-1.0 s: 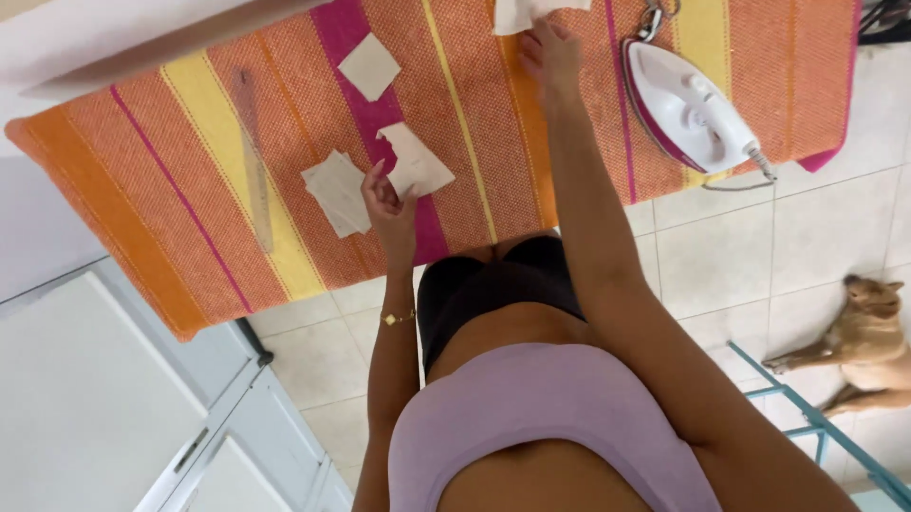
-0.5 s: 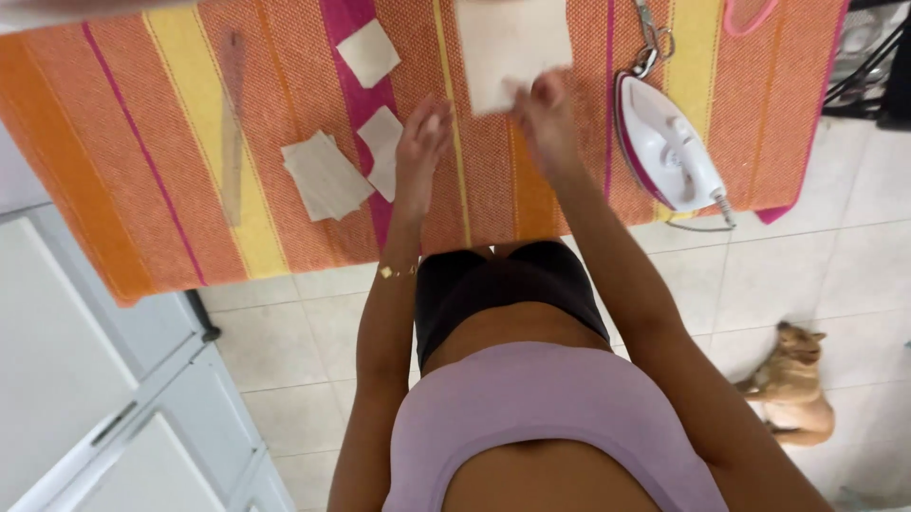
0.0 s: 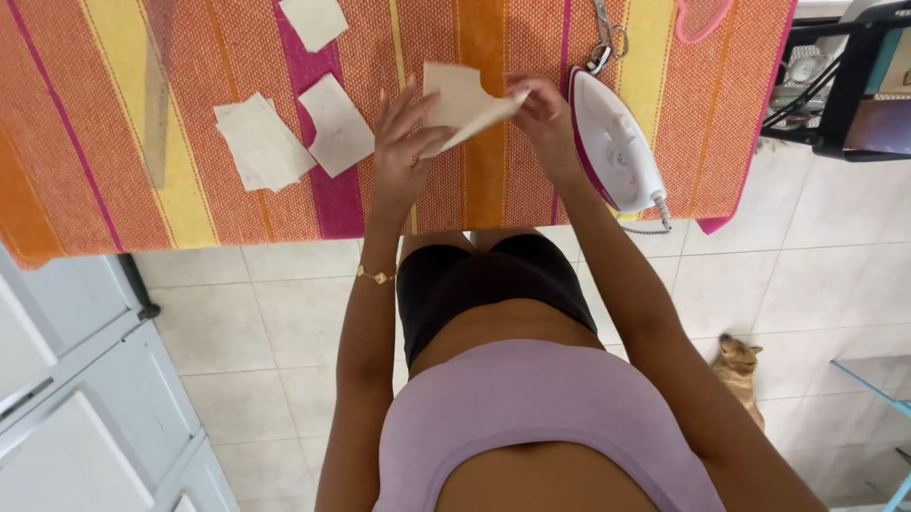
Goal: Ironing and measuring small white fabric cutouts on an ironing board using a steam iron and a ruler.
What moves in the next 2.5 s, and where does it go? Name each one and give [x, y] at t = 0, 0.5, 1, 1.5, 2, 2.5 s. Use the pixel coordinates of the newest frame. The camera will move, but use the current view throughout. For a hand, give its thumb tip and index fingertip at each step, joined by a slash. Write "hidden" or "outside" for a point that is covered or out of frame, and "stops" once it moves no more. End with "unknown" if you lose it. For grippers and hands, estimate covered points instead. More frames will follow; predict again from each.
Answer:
large white notched fabric cutout: [467, 105] [453, 125] stops
left hand: [434, 128]/[453, 130] [434, 165]/[429, 157] [472, 151]/[470, 146] [471, 170]/[483, 151] [463, 165]/[493, 150] [463, 165]/[491, 132]
right hand: [503, 105]/[512, 89] [492, 159]/[495, 148] [491, 147]/[508, 137] [492, 148]/[497, 145] [497, 158]/[498, 149] [606, 145]/[640, 141]

